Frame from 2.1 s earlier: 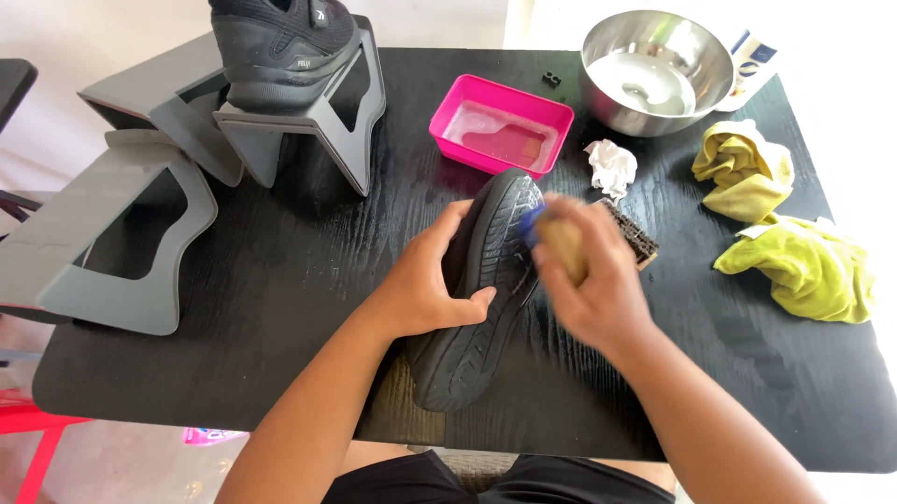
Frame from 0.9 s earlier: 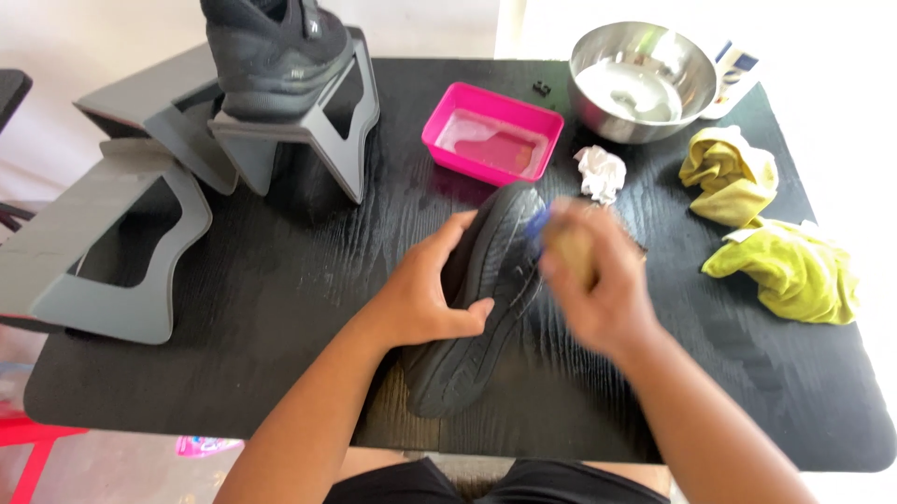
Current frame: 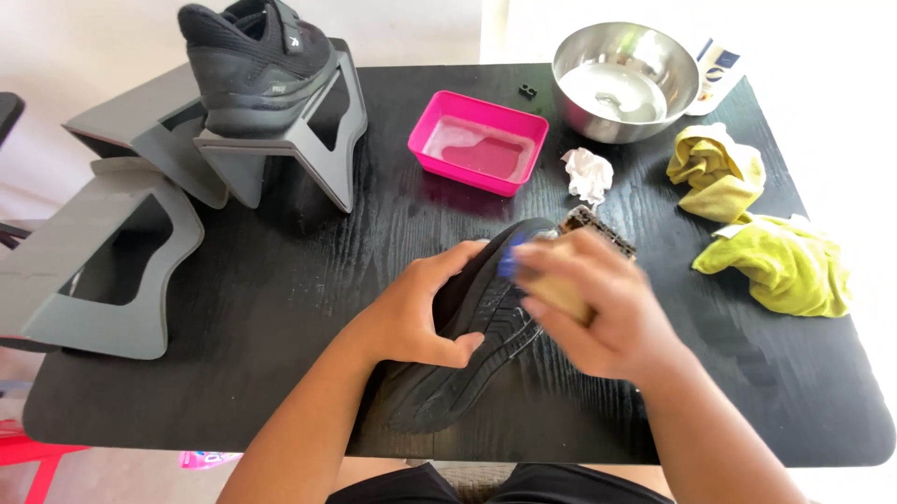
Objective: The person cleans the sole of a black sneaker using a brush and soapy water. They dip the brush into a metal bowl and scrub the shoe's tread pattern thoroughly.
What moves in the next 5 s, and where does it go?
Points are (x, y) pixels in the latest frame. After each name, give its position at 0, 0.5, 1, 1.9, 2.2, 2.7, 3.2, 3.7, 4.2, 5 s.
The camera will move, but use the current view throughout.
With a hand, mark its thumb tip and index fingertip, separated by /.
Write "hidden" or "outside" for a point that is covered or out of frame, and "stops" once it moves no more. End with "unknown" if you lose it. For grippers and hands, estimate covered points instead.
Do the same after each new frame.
black sneaker: (474, 325) (463, 305) stops
wooden brush with blue bristles: (547, 284) (528, 263) (558, 237) (529, 273) (549, 258) (531, 273) (493, 291) (538, 239) (523, 260) (501, 298)
left hand: (485, 339)/(504, 253) (470, 311)/(481, 230) (468, 305)/(470, 222) (472, 309)/(474, 215) (471, 310)/(473, 214) (470, 309)/(473, 214) (470, 306)/(475, 221) (468, 308)/(462, 208) (473, 310)/(475, 217) (467, 311)/(477, 223)
right hand: (530, 302)/(514, 256) (517, 276)/(506, 256) (546, 253)/(545, 211) (522, 291)/(514, 239) (548, 268)/(546, 216) (528, 290)/(517, 241) (501, 326)/(466, 302) (527, 250)/(521, 217) (524, 285)/(505, 280) (506, 327)/(465, 305)

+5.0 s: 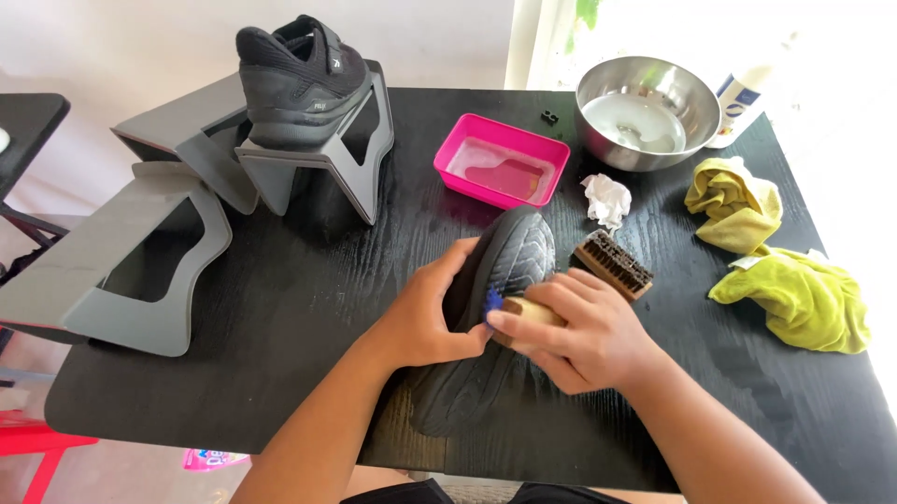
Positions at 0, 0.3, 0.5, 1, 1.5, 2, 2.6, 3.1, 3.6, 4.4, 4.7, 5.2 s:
black sneaker: (485, 316) (484, 320) (491, 322) (500, 325) (481, 311) (457, 294) (424, 358) (399, 368) (385, 321) (356, 343) stops
wooden brush with blue bristles: (523, 315) (540, 290) (587, 236) (617, 234) (618, 219) (552, 311) (510, 376) (487, 394) (511, 339) (532, 295) (487, 272) (400, 266)
left hand: (487, 326)/(501, 241) (491, 326)/(501, 237) (492, 331)/(506, 244) (497, 338)/(516, 254) (472, 315)/(471, 231) (439, 275)/(425, 219) (455, 381)/(402, 279) (395, 441)/(364, 280) (388, 366)/(365, 266) (331, 420)/(262, 352) (370, 414)/(303, 349) (376, 403)/(327, 331)
right hand: (525, 344)/(488, 319) (549, 306)/(520, 306) (582, 249)/(576, 201) (606, 238)/(622, 181) (604, 223)/(619, 169) (540, 322)/(516, 277) (508, 395)/(469, 361) (478, 421)/(446, 399) (507, 359)/(479, 327) (523, 306)/(511, 265) (475, 277)/(468, 229) (392, 273)/(385, 252)

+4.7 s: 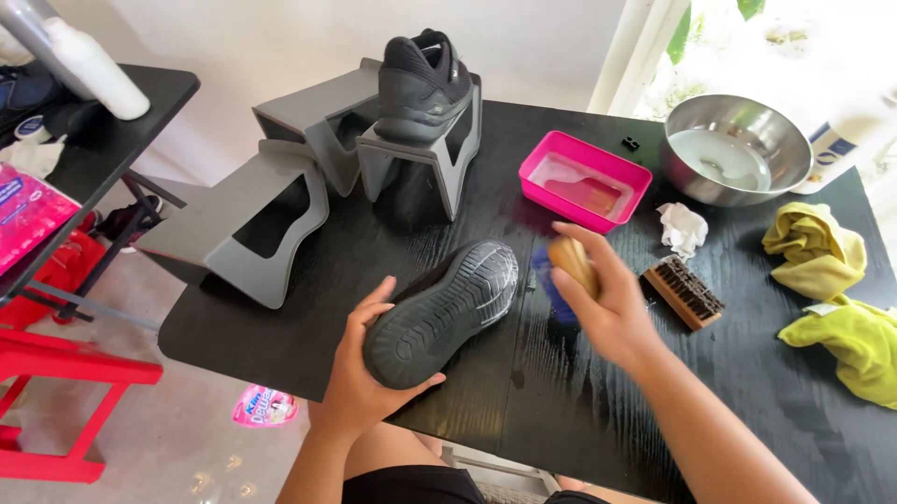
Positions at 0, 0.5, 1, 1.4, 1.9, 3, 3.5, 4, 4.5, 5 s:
wooden brush with blue bristles: (566, 272) (485, 255) (477, 270) (473, 279) (501, 242) (510, 242) (491, 259) (484, 261) (495, 255) (477, 271)
left hand: (441, 380)/(395, 311) (445, 373)/(416, 300) (446, 366)/(416, 297) (447, 371)/(415, 300) (445, 374)/(411, 301) (435, 369)/(412, 299) (436, 368)/(414, 300) (451, 384)/(404, 288) (442, 239)/(446, 225) (465, 214)/(492, 215)
right hand: (556, 274)/(553, 231) (479, 259)/(472, 241) (473, 278)/(459, 255) (471, 287)/(455, 263) (495, 250)/(489, 222) (501, 254)/(490, 224) (483, 269)/(470, 238) (479, 272)/(465, 243) (487, 264)/(475, 232) (470, 286)/(452, 260)

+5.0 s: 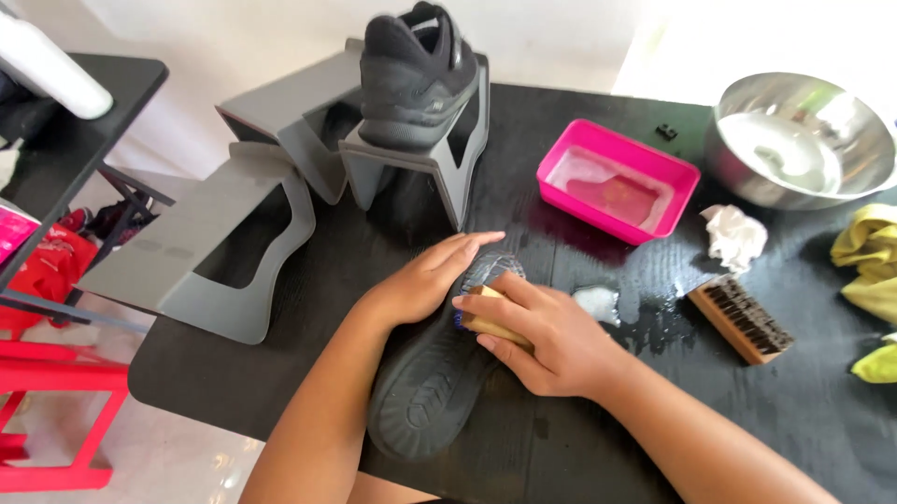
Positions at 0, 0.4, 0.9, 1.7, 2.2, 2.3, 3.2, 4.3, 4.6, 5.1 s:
wooden brush with blue bristles: (489, 318) (492, 294) (520, 260) (510, 290) (485, 307) (492, 294) (516, 257) (512, 258) (495, 272) (508, 258)
right hand: (482, 337)/(458, 304) (489, 310)/(466, 284) (514, 276)/(503, 238) (511, 308)/(485, 274) (484, 325)/(457, 292) (490, 308)/(467, 281) (507, 269)/(499, 226) (507, 277)/(495, 241) (493, 290)/(476, 255) (502, 276)/(488, 240)

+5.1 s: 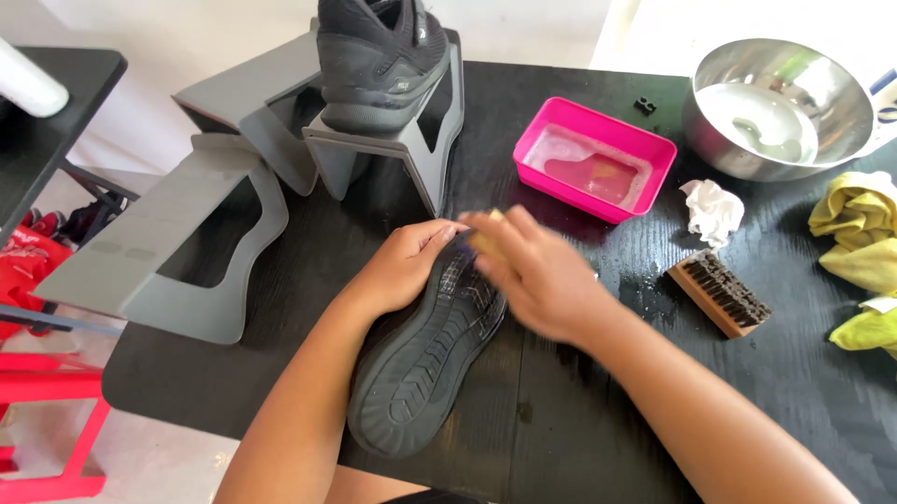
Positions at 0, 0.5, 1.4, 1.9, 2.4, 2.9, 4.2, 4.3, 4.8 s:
wooden brush with blue bristles: (486, 242) (482, 261) (513, 225) (493, 253) (469, 276) (496, 244) (463, 296) (486, 264) (478, 283)
left hand: (449, 225)/(477, 229) (455, 229)/(480, 247) (455, 234)/(478, 242) (452, 233)/(476, 251) (454, 233)/(477, 240) (456, 233)/(482, 244) (453, 235)/(479, 236) stops
right hand: (481, 261)/(466, 224) (481, 269)/(456, 229) (499, 245)/(488, 208) (483, 263)/(465, 220) (461, 293)/(446, 260) (489, 257)/(476, 217) (454, 320)/(439, 289) (479, 280)/(459, 249) (469, 295)/(451, 258)

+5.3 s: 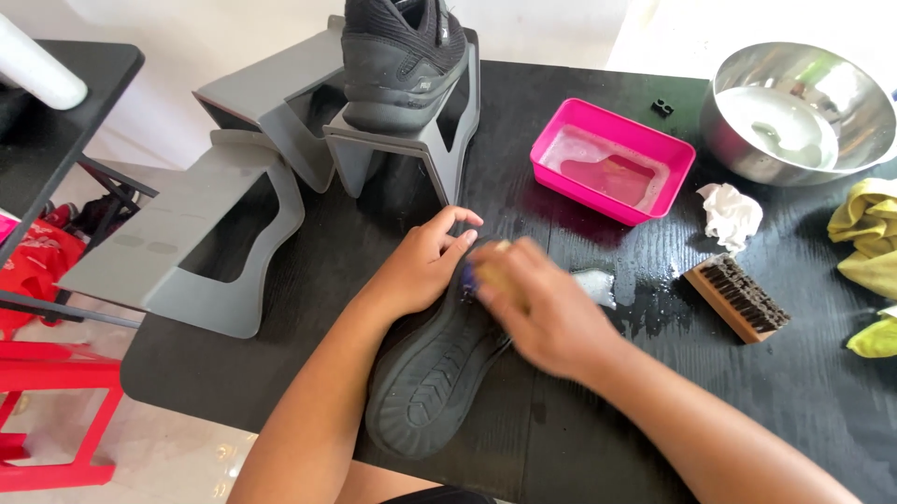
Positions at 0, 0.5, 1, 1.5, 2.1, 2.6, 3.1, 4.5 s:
wooden brush with blue bristles: (492, 277) (497, 285) (487, 274) (504, 255) (496, 268) (493, 274) (502, 261) (500, 273)
left hand: (467, 237)/(480, 226) (467, 229)/(480, 229) (468, 229)/(485, 234) (473, 231)/(495, 233) (471, 232)/(494, 235) (468, 229)/(490, 235) (468, 228)/(488, 238) (461, 232)/(462, 264)
right hand: (481, 288)/(471, 259) (490, 300)/(475, 269) (477, 296)/(474, 262) (495, 265)/(485, 227) (485, 279)/(473, 237) (484, 281)/(466, 244) (496, 268)/(478, 235) (493, 278)/(485, 247)

